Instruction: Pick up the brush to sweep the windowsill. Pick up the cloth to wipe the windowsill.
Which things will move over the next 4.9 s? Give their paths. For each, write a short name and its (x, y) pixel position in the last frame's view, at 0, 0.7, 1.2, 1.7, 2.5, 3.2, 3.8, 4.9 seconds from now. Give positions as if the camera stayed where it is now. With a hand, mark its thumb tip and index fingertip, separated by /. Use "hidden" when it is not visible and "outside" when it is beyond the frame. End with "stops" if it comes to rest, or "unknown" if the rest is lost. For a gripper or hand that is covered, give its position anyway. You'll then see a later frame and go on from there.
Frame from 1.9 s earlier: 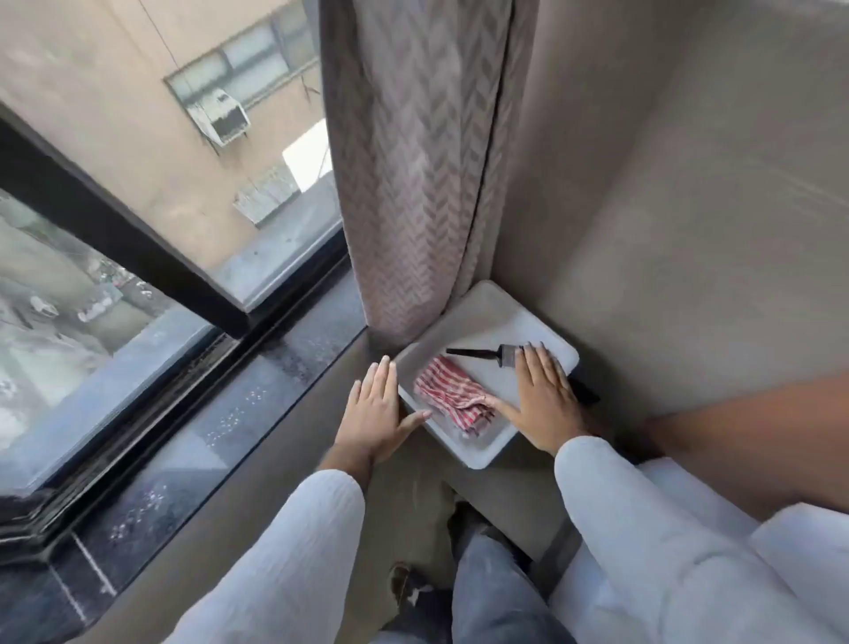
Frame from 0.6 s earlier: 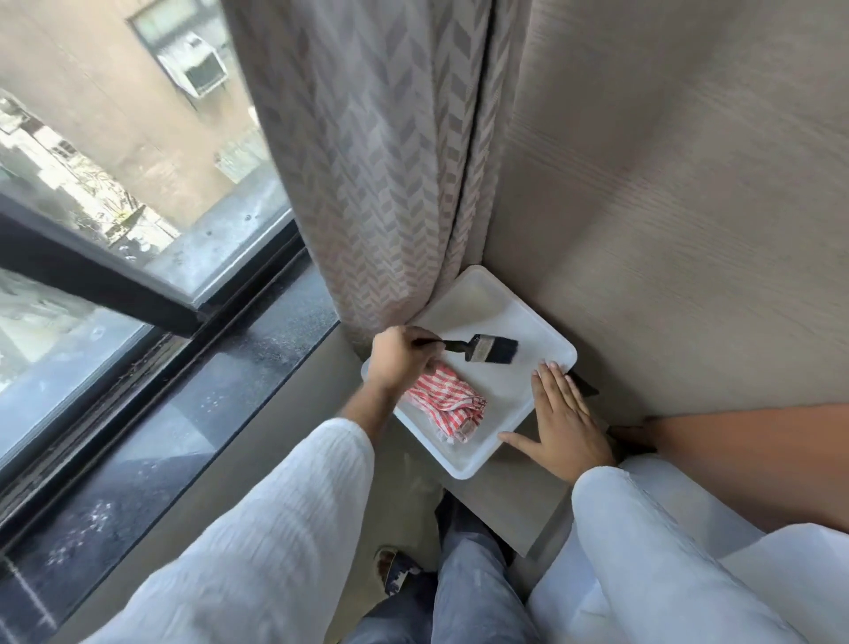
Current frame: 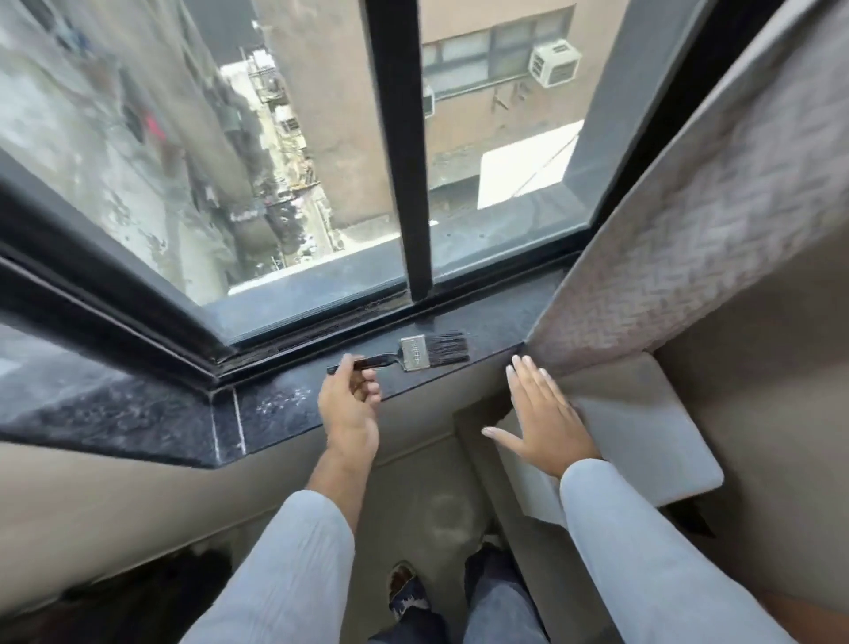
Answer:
black paintbrush: (405, 355) (344, 303) (210, 364) (224, 364) (311, 294) (504, 279) (511, 282) (509, 290)
red and white striped cloth: (573, 431) (573, 431) (573, 431) (573, 431) (573, 431) (573, 431) (573, 431) (599, 432)
left hand: (343, 360)/(351, 366) (321, 326)/(326, 316) (207, 414)/(207, 395) (246, 413)/(250, 381) (275, 321)/(286, 311) (468, 294)/(472, 288) (464, 316)/(463, 308) (592, 415)/(600, 404)
right hand: (482, 426)/(509, 366) (440, 403)/(474, 339) (440, 403)/(474, 341) (435, 404)/(471, 342) (440, 396)/(472, 336) (454, 391)/(483, 334) (474, 409)/(499, 349) (599, 447)/(600, 437)

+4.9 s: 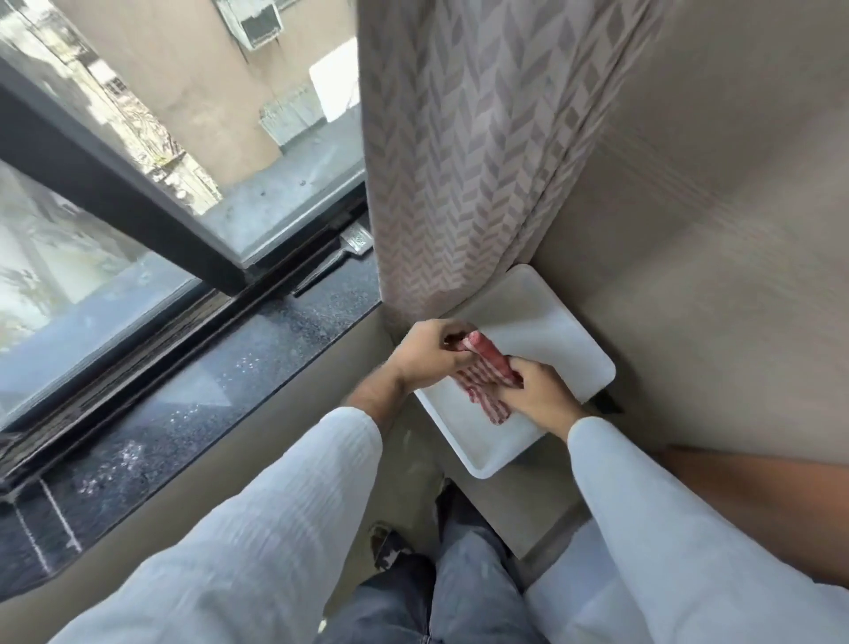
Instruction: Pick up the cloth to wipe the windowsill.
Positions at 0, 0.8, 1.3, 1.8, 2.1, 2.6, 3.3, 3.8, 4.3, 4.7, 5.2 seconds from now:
red and white striped cloth: (486, 373) (109, 348) (184, 322) (40, 429) (138, 342) (182, 327) (75, 451) (42, 474) (186, 419) (281, 489) (488, 376)
left hand: (470, 361)/(477, 344) (122, 385)/(112, 365) (169, 344)/(182, 316) (36, 465)/(42, 428) (150, 371)/(158, 340) (193, 356)/(205, 339) (76, 479)/(101, 439) (72, 494)/(77, 494) (220, 427)/(221, 421) (278, 491)/(287, 477) (466, 376)/(479, 373)
right hand: (489, 388)/(489, 376) (320, 396)/(324, 326) (323, 395)/(325, 320) (322, 401)/(326, 320) (320, 405)/(327, 321) (317, 407)/(325, 320) (321, 409)/(326, 320) (326, 412)/(332, 324) (326, 413)/(331, 324) (373, 390)/(384, 330) (523, 431)/(555, 401)

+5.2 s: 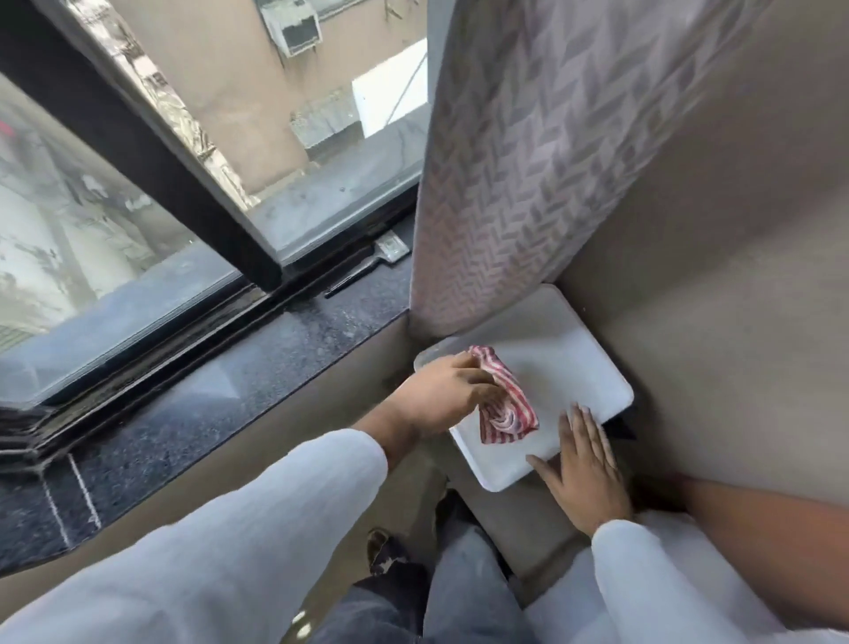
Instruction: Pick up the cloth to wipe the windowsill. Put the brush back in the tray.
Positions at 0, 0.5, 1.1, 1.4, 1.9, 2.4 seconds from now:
black paintbrush: (379, 256) (379, 256) (379, 256) (381, 248) (288, 400) (534, 355)
red and white striped cloth: (501, 397) (492, 403) (436, 401) stops
left hand: (478, 393)/(491, 392) (474, 423)/(465, 396) (245, 419)/(199, 392) (241, 417)/(197, 389) (237, 415)/(202, 389) (245, 418)/(202, 387)
right hand: (529, 453)/(563, 425) (516, 450)/(545, 404) (338, 377)/(355, 326) (369, 280)/(359, 266) (276, 416)/(265, 414) (525, 353)/(516, 336)

